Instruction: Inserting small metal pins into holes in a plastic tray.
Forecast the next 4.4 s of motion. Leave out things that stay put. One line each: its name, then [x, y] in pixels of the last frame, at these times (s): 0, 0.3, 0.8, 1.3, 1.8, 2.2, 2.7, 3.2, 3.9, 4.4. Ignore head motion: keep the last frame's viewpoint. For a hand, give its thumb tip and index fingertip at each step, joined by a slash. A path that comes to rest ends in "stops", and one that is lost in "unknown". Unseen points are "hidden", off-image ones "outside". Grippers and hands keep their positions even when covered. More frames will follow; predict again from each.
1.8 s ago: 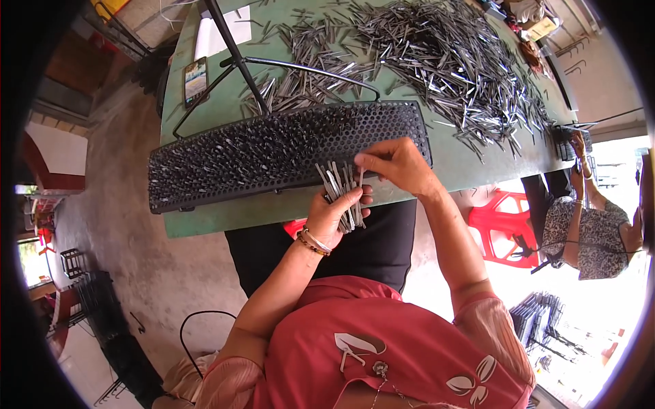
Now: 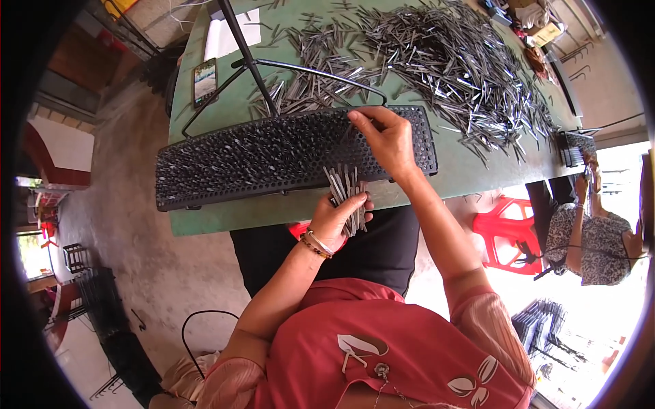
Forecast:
single metal pin: hidden hidden [354, 175] [349, 126] hidden hidden hidden hidden hidden hidden
single metal pin: hidden hidden hidden hidden hidden hidden [366, 164] [358, 120] hidden hidden
right hand: [355, 118]/[358, 115] [339, 138]/[342, 129] [357, 165]/[362, 166] [357, 120]/[360, 114] [343, 136]/[345, 126] [359, 146]/[362, 141] [368, 145]/[368, 150] [364, 122]/[363, 116] [357, 135]/[357, 125] [360, 147]/[364, 135]

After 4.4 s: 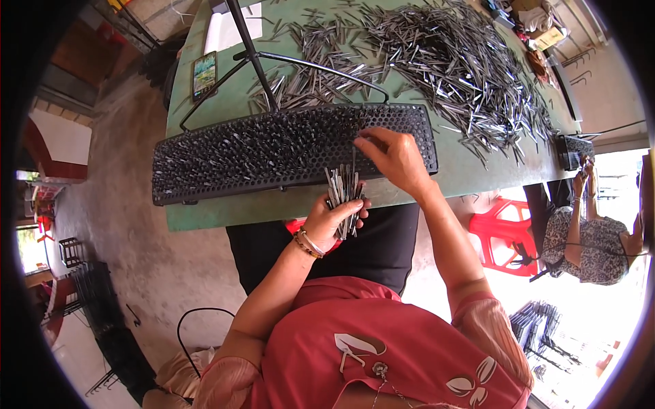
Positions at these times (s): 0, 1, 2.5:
bundle of metal pins: [345, 199] [310, 191] [339, 197]
left hand: [358, 203]/[362, 186] [328, 200]/[325, 181] [355, 201]/[355, 185]
right hand: [362, 144]/[366, 133] [344, 140]/[338, 125] [360, 129]/[359, 122]

